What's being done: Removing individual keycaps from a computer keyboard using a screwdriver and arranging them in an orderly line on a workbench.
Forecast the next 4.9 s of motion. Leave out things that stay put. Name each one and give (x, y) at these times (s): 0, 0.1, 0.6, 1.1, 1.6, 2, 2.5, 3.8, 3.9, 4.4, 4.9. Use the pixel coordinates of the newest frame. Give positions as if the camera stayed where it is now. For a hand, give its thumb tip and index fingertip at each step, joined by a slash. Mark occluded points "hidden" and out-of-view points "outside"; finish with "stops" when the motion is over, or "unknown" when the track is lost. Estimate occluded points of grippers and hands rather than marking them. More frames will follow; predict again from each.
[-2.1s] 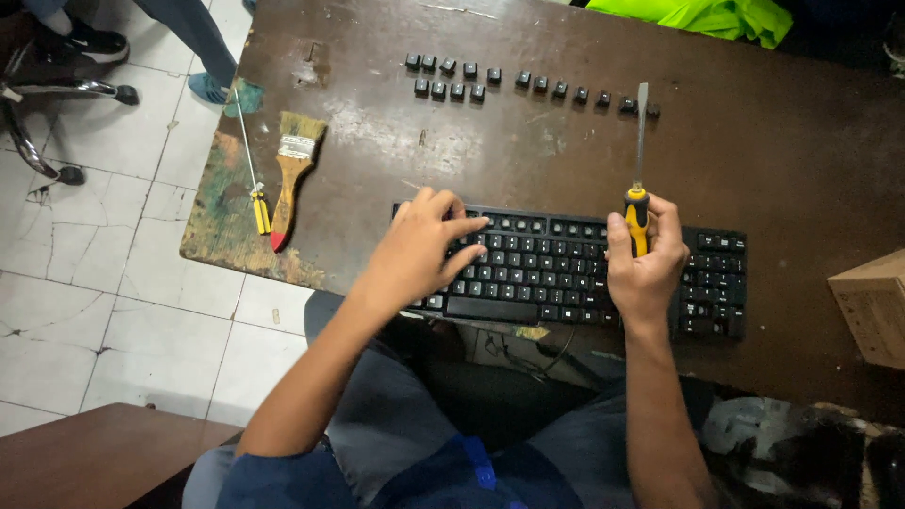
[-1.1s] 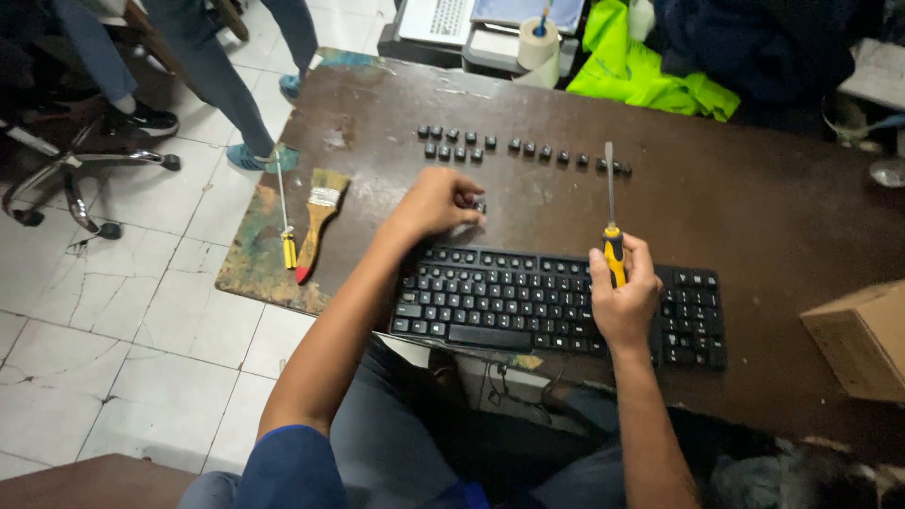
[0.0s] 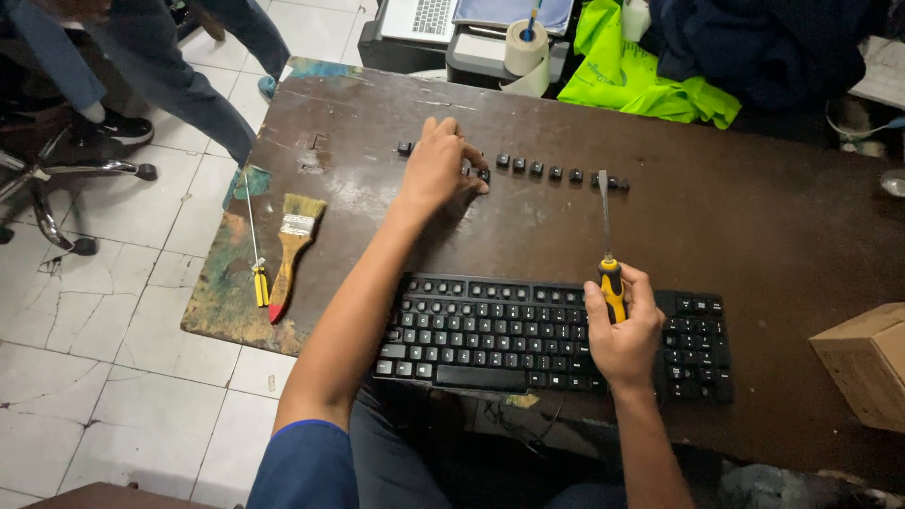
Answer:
black keycap: hidden hidden hidden hidden hidden hidden (485, 219) (502, 178) stops
left hand: (484, 191)/(481, 172) (484, 191)/(480, 172) (480, 193)/(480, 164) (475, 311)/(472, 302) (480, 329)/(482, 307) (491, 299)/(491, 297) (499, 233)/(497, 217) (503, 195)/(501, 172) (504, 194)/(501, 172) (503, 194)/(500, 172) (498, 327)/(498, 306)

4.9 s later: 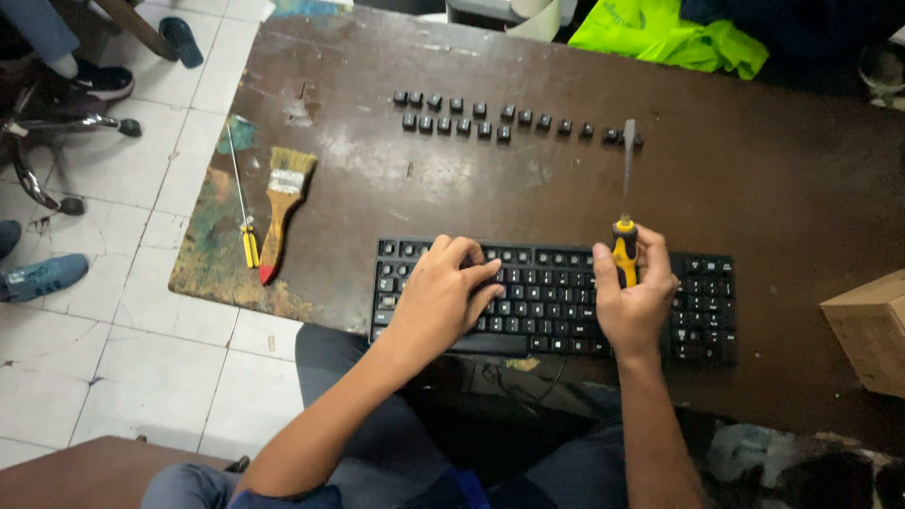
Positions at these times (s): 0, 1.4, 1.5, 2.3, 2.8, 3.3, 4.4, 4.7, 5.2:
yellow and black flathead screwdriver: (625, 221) (627, 223) (626, 223) (624, 223) (625, 224) (626, 223) (677, 205) stops
black keycap: hidden hidden hidden hidden hidden hidden (520, 184) (541, 186) (542, 146)
left hand: (496, 292)/(497, 270) (523, 161)/(527, 138) (523, 157)/(526, 137) (524, 152)/(525, 129) (522, 152)/(525, 121) (514, 299)/(515, 271) (532, 205)/(535, 186) (534, 195)/(541, 180) (542, 159)/(544, 133)
right hand: (606, 247)/(621, 231) (601, 249)/(620, 235) (601, 249)/(620, 235) (601, 249)/(619, 235) (600, 249)/(618, 235) (603, 250)/(620, 233) (668, 230)/(686, 217) (667, 231)/(687, 218) (660, 233)/(688, 222)

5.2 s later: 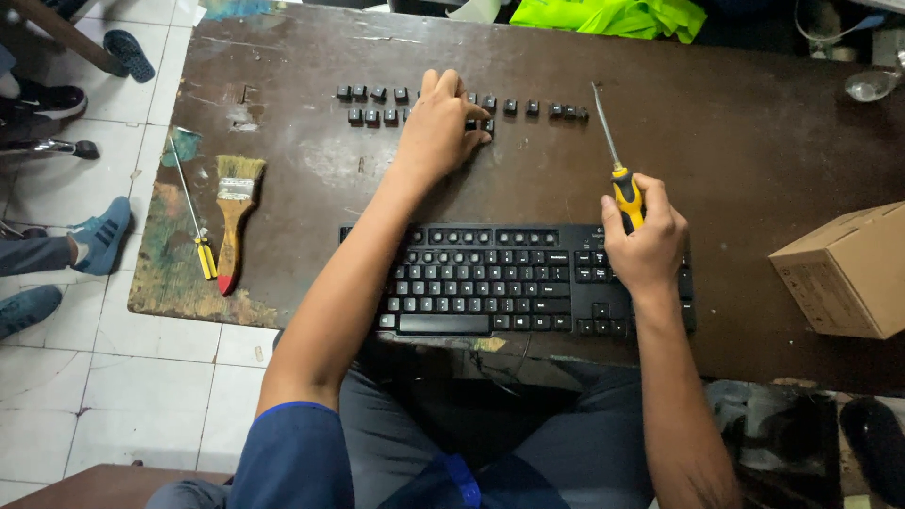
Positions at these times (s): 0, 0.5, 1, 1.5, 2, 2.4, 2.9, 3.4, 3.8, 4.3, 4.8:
black keycap: hidden hidden hidden hidden hidden hidden hidden (486, 183) (490, 187) (507, 136) (510, 117)
left hand: (489, 138)/(487, 112) (488, 136)/(486, 109) (489, 134)/(490, 108) (490, 135)/(489, 103) (489, 138)/(485, 110) (486, 274)/(486, 254) (497, 258)/(489, 250) (491, 181)/(490, 174) (488, 198)/(490, 179) (504, 148)/(506, 127) (510, 134)/(510, 106)

